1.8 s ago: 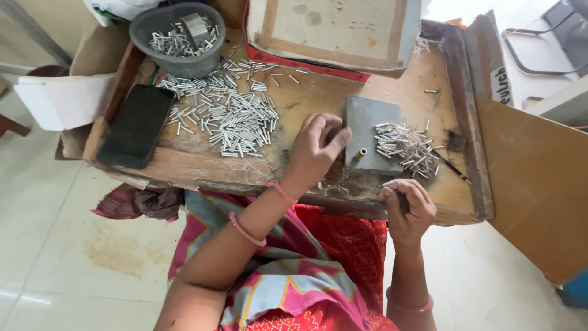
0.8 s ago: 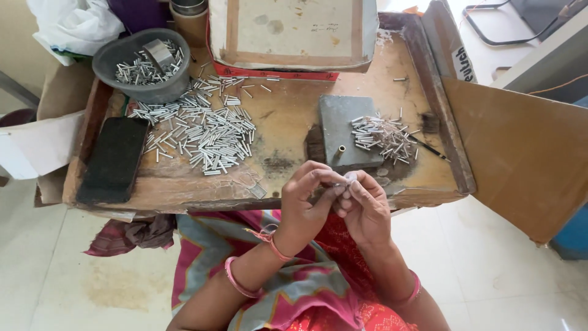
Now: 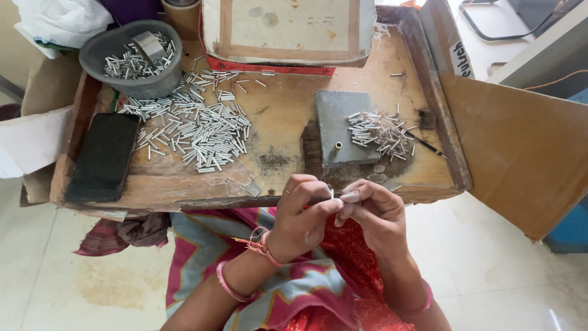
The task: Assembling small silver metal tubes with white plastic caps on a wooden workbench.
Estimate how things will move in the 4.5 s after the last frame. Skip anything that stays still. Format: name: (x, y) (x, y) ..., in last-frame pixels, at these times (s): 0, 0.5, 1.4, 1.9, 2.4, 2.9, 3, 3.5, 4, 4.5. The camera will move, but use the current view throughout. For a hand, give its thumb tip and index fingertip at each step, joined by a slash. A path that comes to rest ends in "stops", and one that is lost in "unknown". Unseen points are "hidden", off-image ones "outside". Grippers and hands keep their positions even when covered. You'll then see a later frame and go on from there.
small silver tube: (332, 193) (342, 200) (335, 198) (339, 202) (347, 205) (348, 209) (347, 208) (347, 195) hidden hidden
left hand: (331, 211)/(340, 203) (338, 204)/(331, 201) (333, 204)/(327, 200) (335, 205)/(330, 201) (344, 205)/(334, 206) (344, 208)/(331, 211) (345, 208)/(332, 209) (347, 200)/(338, 202) (310, 141)/(306, 126) (318, 124)/(310, 123)
right hand: (350, 207)/(351, 200) (356, 203)/(356, 198) (344, 203)/(346, 197) (347, 204)/(350, 198) (352, 207)/(358, 200) (352, 207)/(358, 205) (351, 209)/(356, 208) (351, 198)/(357, 197) (362, 141)/(372, 135) (339, 140)/(335, 127)

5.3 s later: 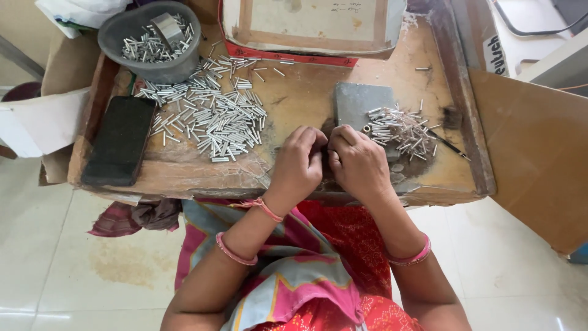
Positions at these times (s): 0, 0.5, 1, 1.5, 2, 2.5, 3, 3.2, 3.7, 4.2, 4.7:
small silver tube: hidden hidden hidden hidden hidden (347, 176) (351, 184) (353, 187) (358, 196) stops
left hand: (315, 148)/(320, 141) (324, 156)/(322, 150) (345, 188)/(351, 184) (344, 179)/(339, 185) (255, 141)/(261, 134) (337, 178)/(346, 174) (341, 198)/(351, 186) (347, 208)/(356, 191) (352, 199)/(346, 196) stops
right hand: (333, 154)/(332, 145) (348, 156)/(345, 150) (362, 184)/(355, 184) (353, 189)/(360, 185) (348, 187)/(349, 184) (360, 177)/(355, 173) (359, 189)/(355, 187) (360, 206)/(356, 190) (371, 200)/(373, 197) (371, 201)/(369, 197) (367, 203)/(376, 181)

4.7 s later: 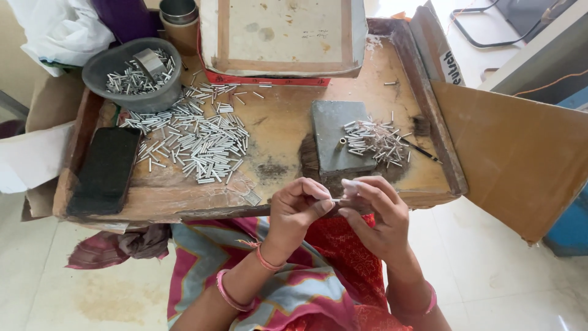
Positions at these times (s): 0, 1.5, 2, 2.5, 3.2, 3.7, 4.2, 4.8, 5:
small silver tube: (337, 200) (349, 220) (340, 206) (369, 142) hidden hidden hidden hidden hidden
left hand: (330, 204)/(324, 201) (348, 222)/(332, 219) (337, 207)/(330, 210) (307, 190)/(302, 155) (292, 175)/(288, 142) (298, 167)/(297, 161) (322, 196)/(328, 173) (326, 195)/(326, 197) (338, 193)/(335, 197)
right hand: (343, 207)/(349, 185) (356, 223)/(356, 215) (340, 212)/(343, 202) (369, 145)/(374, 145) (307, 168)/(304, 159) (306, 167)/(305, 158) (333, 190)/(329, 188) (334, 204)/(339, 194) (342, 195)/(347, 190)

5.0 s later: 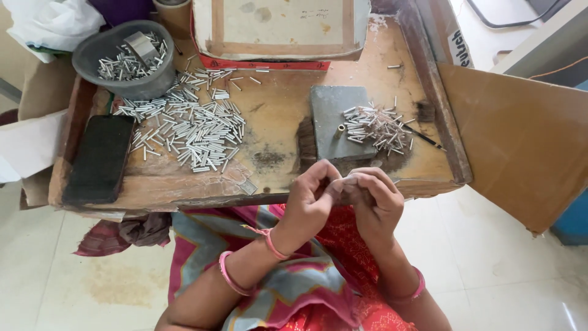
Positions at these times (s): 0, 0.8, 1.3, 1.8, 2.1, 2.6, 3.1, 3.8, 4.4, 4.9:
short brass tube: (339, 131) (331, 146) (328, 148) (330, 150) (330, 150) (338, 150) stops
left hand: (342, 184)/(339, 188) (334, 153)/(330, 146) (331, 155)/(328, 146) (336, 154)/(329, 147) (336, 154)/(329, 147) (346, 166)/(343, 161) (328, 200)/(328, 202) (229, 153)/(228, 147) (326, 186)/(337, 177) (330, 203)/(337, 184)
right hand: (346, 186)/(351, 180) (349, 141)/(348, 138) (339, 150)/(335, 130) (346, 157)/(340, 134) (344, 141)/(341, 127) (358, 161)/(358, 158) (341, 203)/(345, 196) (340, 187)/(342, 184) (351, 180)/(347, 179) (352, 190)/(346, 184)

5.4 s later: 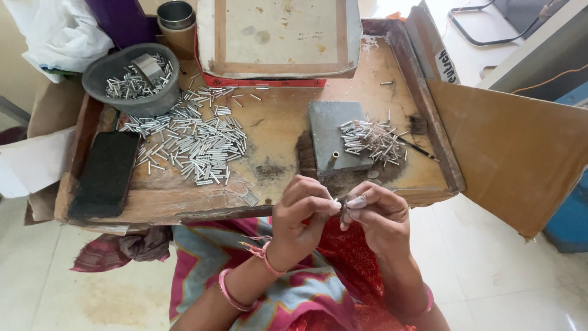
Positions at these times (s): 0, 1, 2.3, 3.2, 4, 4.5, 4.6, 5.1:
small silver tube: (335, 200) (340, 204) (350, 211) (330, 198) (327, 149) hidden hidden hidden
left hand: (330, 210)/(336, 207) (339, 209)/(333, 207) (345, 215)/(337, 214) (329, 200)/(321, 203) (312, 188)/(303, 154) (295, 181)/(290, 144) (295, 180)/(293, 146) (297, 174)/(299, 159)
right hand: (355, 211)/(356, 206) (351, 210)/(351, 205) (355, 212)/(361, 207) (335, 208)/(335, 196) (331, 159)/(329, 149) (313, 167)/(310, 160) (310, 168)/(307, 160) (307, 170)/(305, 162)

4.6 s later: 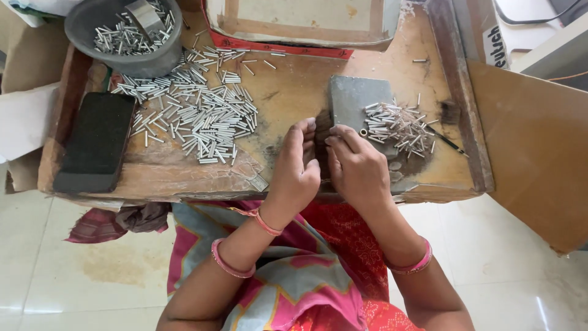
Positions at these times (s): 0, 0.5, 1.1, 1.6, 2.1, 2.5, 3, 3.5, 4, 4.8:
small silver tube: hidden hidden hidden hidden hidden hidden hidden hidden (343, 183) (355, 197)
left hand: (311, 160)/(313, 120) (314, 154)/(319, 137) (335, 191)/(344, 170) (339, 189)/(335, 190) (243, 149)/(241, 136) (238, 131)/(242, 122) (247, 144)/(249, 130) (314, 172)/(321, 165) (342, 198)/(350, 186) (351, 203)/(344, 197)
right hand: (331, 149)/(328, 140) (326, 151)/(325, 141) (348, 181)/(342, 178) (345, 196)/(353, 190) (344, 190)/(345, 186) (341, 185)/(342, 184) (342, 187)/(344, 185) (342, 180)/(344, 178) (360, 186)/(357, 185) (371, 201)/(370, 197)

